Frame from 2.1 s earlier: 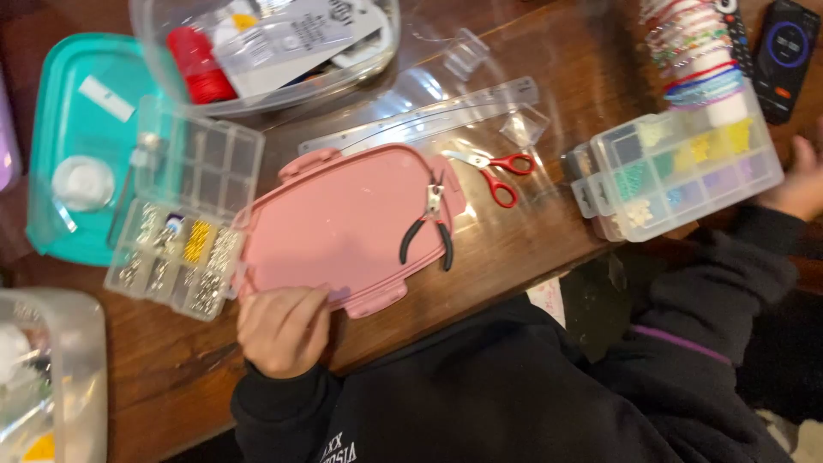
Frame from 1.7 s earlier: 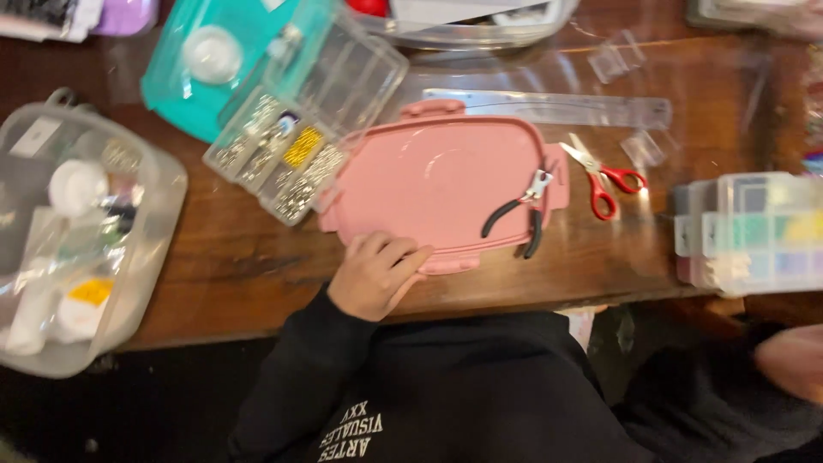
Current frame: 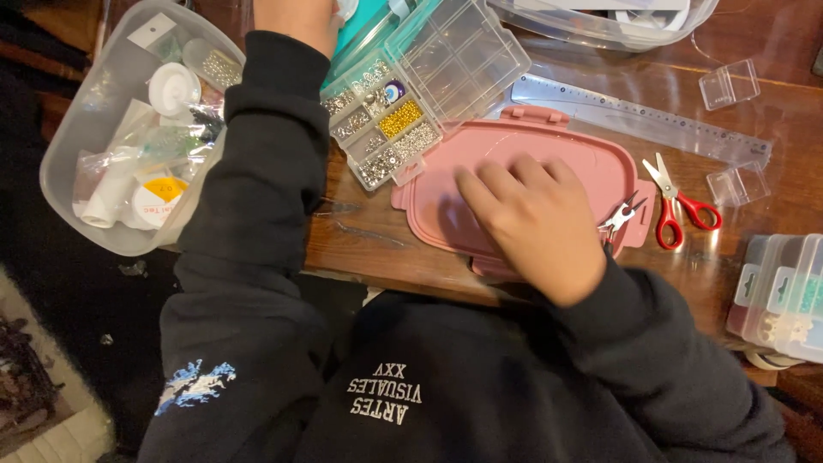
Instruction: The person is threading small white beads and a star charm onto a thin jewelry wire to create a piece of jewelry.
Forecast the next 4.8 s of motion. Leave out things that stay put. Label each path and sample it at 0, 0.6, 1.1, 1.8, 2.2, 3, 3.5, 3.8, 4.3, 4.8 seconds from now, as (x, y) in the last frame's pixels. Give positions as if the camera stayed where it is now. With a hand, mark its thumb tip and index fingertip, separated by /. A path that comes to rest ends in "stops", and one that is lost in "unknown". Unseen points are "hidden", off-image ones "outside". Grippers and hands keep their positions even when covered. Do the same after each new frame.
white spool of clear thread: hidden (223, 29) (204, 111) (226, 101) (267, 89) (495, 95) (502, 114) (502, 128) (495, 137) (492, 146)
clear organizer box of silver and gold beads: (411, 93) (397, 89) (386, 50) outside outside outside stops
right hand: (479, 189)/(467, 178) (414, 147)/(414, 152) (413, 109)/(408, 126) outside outside/(376, 1) (513, 130)/(527, 81) (529, 133)/(539, 107) (527, 144)/(526, 139) (530, 146)/(530, 151) (531, 143)/(529, 153)

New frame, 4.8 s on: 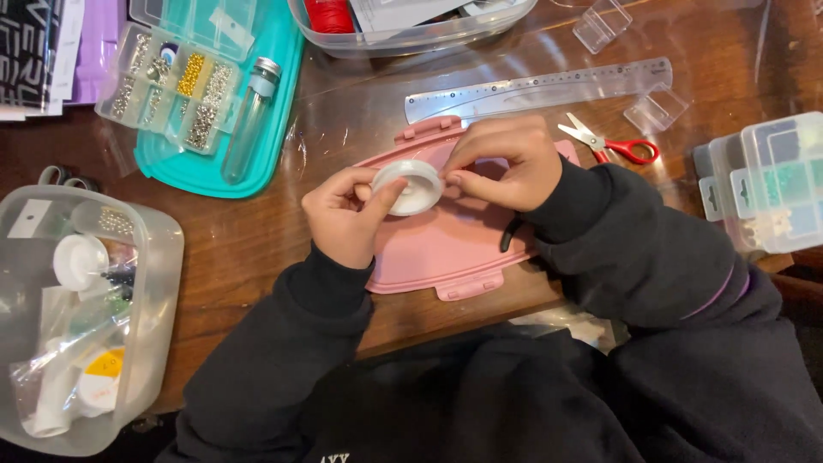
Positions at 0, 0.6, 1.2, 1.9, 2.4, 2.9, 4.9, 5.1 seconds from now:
white spool of clear thread: (408, 188) (410, 209) (430, 231) (409, 223) (401, 214) (438, 209) hidden (549, 139)
left hand: (405, 179)/(391, 176) (423, 193)/(408, 188) (443, 229)/(427, 219) (403, 212)/(390, 202) (393, 201)/(386, 186) (428, 209)/(422, 182) (217, 389)/(175, 389) (158, 357)/(187, 353)
right hand: (443, 170)/(446, 179) (436, 204)/(414, 184) (444, 217)/(426, 216) (432, 209)/(425, 203) (520, 212)/(507, 212) (447, 205)/(432, 156) unknown

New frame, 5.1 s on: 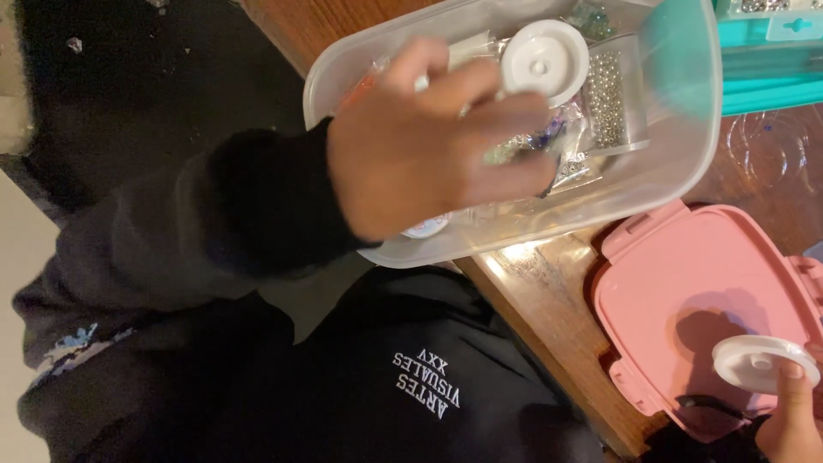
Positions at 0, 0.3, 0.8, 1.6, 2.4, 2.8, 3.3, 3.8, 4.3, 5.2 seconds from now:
white spool of clear thread: (765, 364) (757, 366) (745, 367) (733, 366) (729, 363) (730, 364) (734, 366) (732, 369) (734, 375) (786, 381)
small plastic bag of white beads and charms: hidden hidden hidden hidden hidden hidden (489, 156) (544, 125) (558, 273) (691, 280)
left hand: (477, 117)/(507, 162) (532, 135)/(521, 180) (531, 164)/(502, 192) (495, 168)/(502, 171) (524, 164)/(512, 166) (525, 145)/(490, 163) (485, 156)/(482, 147) (539, 69)/(498, 74) (560, 263)/(555, 266) (714, 273)/(725, 225)
right hand: (794, 369)/(805, 349) (784, 369)/(795, 353) (770, 368)/(782, 354) (757, 360)/(775, 353) (752, 356)/(773, 350) (753, 356)/(771, 352) (761, 360)/(776, 352) (759, 360)/(777, 353) (761, 367)/(780, 362) (819, 372)/outside

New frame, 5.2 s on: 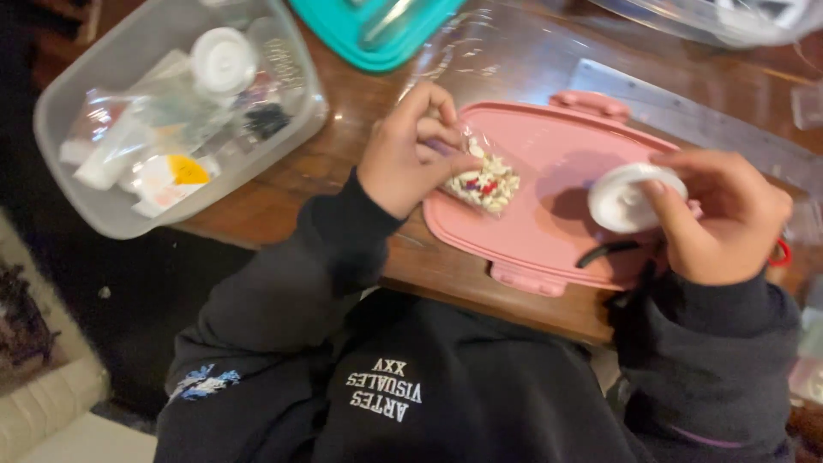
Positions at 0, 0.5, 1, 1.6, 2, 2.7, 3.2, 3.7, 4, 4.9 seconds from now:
white spool of clear thread: (637, 198) (625, 187) (600, 154) (602, 137) (601, 120) (589, 155) (583, 135) (594, 121) (592, 115) (621, 138)
small plastic bag of white beads and charms: (481, 177) (500, 148) (557, 157) stops
left hand: (479, 163)/(445, 130) (474, 129)/(461, 104) (610, 151)/(616, 126) (597, 130)/(591, 110) (593, 119)/(579, 96) (591, 113)/(571, 120) (573, 98)/(547, 108) (577, 92)/(550, 100) (572, 89)/(542, 96) (614, 114)/(604, 85)
right hand: (649, 174)/(663, 163) (636, 164)/(646, 152) (627, 145)/(639, 134) (655, 137)/(666, 131) (618, 170)/(659, 115) (640, 152)/(641, 138) (633, 156)/(649, 139) (617, 168)/(652, 146) (599, 171)/(634, 157) (643, 162)/(648, 157)

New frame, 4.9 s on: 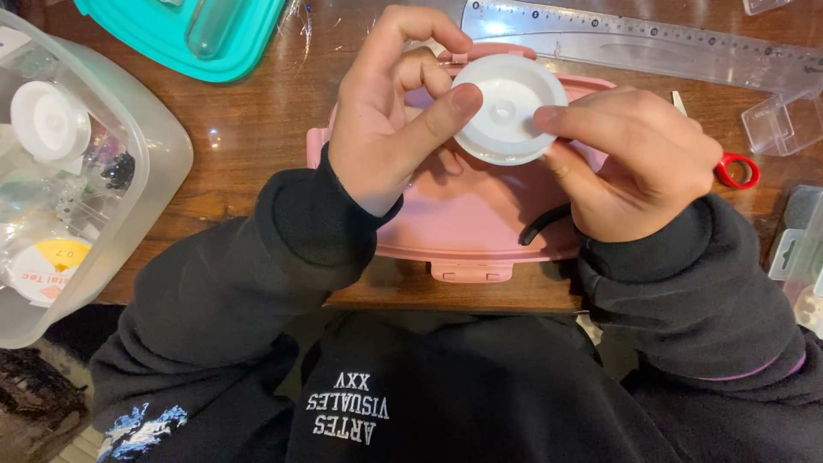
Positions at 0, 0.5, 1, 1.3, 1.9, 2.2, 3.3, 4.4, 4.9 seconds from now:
white spool of clear thread: (507, 109) (518, 105) (533, 97) (533, 96) (522, 116) (533, 123) (528, 106) (529, 108) (528, 115)
left hand: (475, 93)/(460, 51) (479, 104)/(462, 63) (470, 105)/(470, 67) (471, 107)/(473, 69) (487, 129)/(488, 96) (491, 124)/(502, 87) (474, 108)/(492, 98) (476, 112)/(489, 95) (480, 111)/(497, 96)
right hand: (547, 125)/(550, 119) (553, 122)/(557, 127) (574, 111)/(583, 88) (571, 115)/(584, 83) (535, 117)/(544, 103) (543, 110)/(542, 112) (565, 123)/(596, 99) (572, 128)/(600, 129) (568, 133)/(576, 144)

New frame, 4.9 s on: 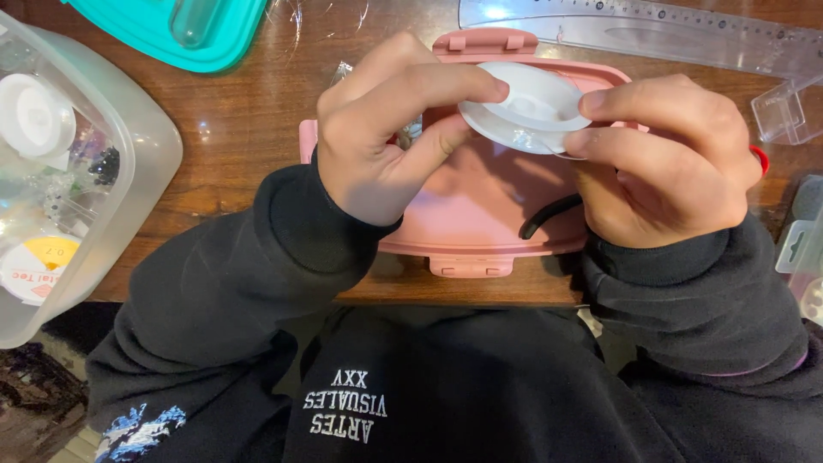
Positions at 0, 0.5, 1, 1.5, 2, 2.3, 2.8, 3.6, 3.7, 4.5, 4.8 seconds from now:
white spool of clear thread: (527, 108) (519, 115) (519, 116) (526, 115) (538, 126) (537, 121) (534, 123) (527, 121) (528, 123) (543, 130) (543, 132)
left hand: (477, 105)/(494, 88) (497, 110)/(506, 106) (494, 111)/(507, 109) (475, 106)/(512, 117) (478, 107)/(493, 103) (476, 103)/(500, 108) (473, 100)/(513, 111) (464, 102)/(517, 107) (465, 100)/(515, 106) (468, 100)/(508, 113) (468, 105)/(506, 117)
right hand: (570, 126)/(578, 139) (567, 117)/(583, 125) (573, 115)/(587, 125) (580, 124)/(593, 125) (574, 108)/(606, 103) (568, 113)/(626, 98) (559, 150)/(636, 132) (555, 134)/(586, 122) (559, 138)/(590, 124) (564, 122)/(607, 102) (560, 125)/(605, 97)

